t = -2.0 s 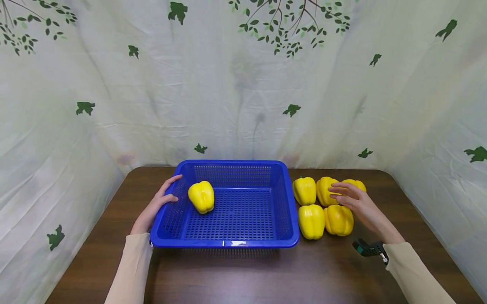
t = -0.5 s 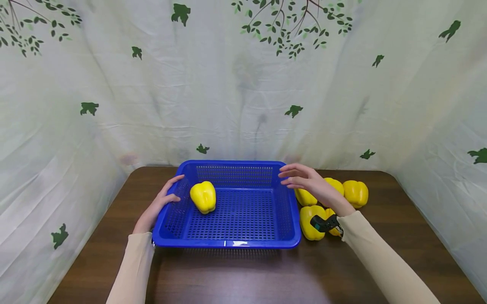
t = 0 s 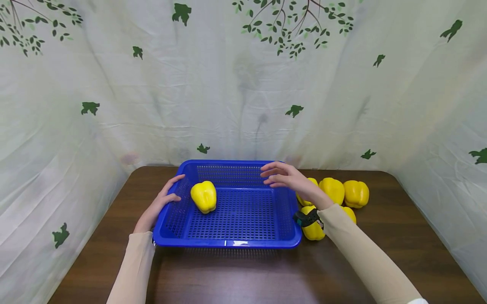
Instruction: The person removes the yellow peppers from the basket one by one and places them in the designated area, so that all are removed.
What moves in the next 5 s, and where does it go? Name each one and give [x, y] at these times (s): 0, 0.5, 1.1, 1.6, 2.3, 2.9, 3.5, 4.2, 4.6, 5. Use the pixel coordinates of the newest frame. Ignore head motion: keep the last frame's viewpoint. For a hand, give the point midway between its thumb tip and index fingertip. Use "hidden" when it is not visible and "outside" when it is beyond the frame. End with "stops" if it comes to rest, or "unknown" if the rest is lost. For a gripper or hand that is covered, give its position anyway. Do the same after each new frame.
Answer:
yellow bell pepper: [204, 196] [204, 196] [204, 196] [204, 196] [203, 196] [204, 197] [203, 197] [212, 196] [219, 194] [225, 192]
right hand: [259, 173] [240, 178] [224, 183] [213, 187] [201, 189] [198, 191] [197, 193] [205, 190] [211, 189] [219, 186]

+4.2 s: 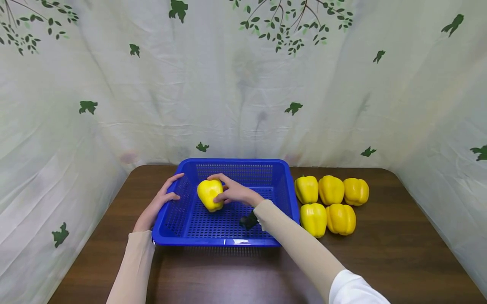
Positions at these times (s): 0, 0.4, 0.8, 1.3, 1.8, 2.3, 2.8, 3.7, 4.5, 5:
yellow bell pepper: [211, 195] [218, 193] [225, 190] [235, 187] [247, 186] [261, 184] [272, 183] [295, 180] [315, 187] [328, 190]
right hand: [204, 189] [210, 188] [218, 185] [229, 181] [241, 180] [256, 178] [266, 177] [291, 174] [311, 181] [324, 184]

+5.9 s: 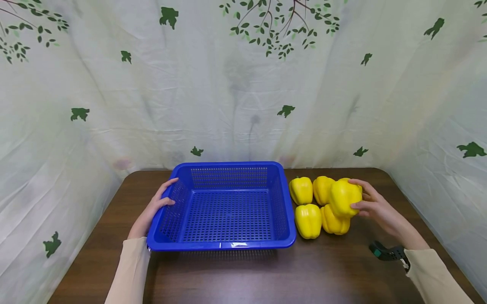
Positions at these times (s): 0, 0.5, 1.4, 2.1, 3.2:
yellow bell pepper: [345, 198] [356, 201] [364, 215] stops
right hand: [341, 191] [354, 194] [361, 209] [358, 211] [365, 197]

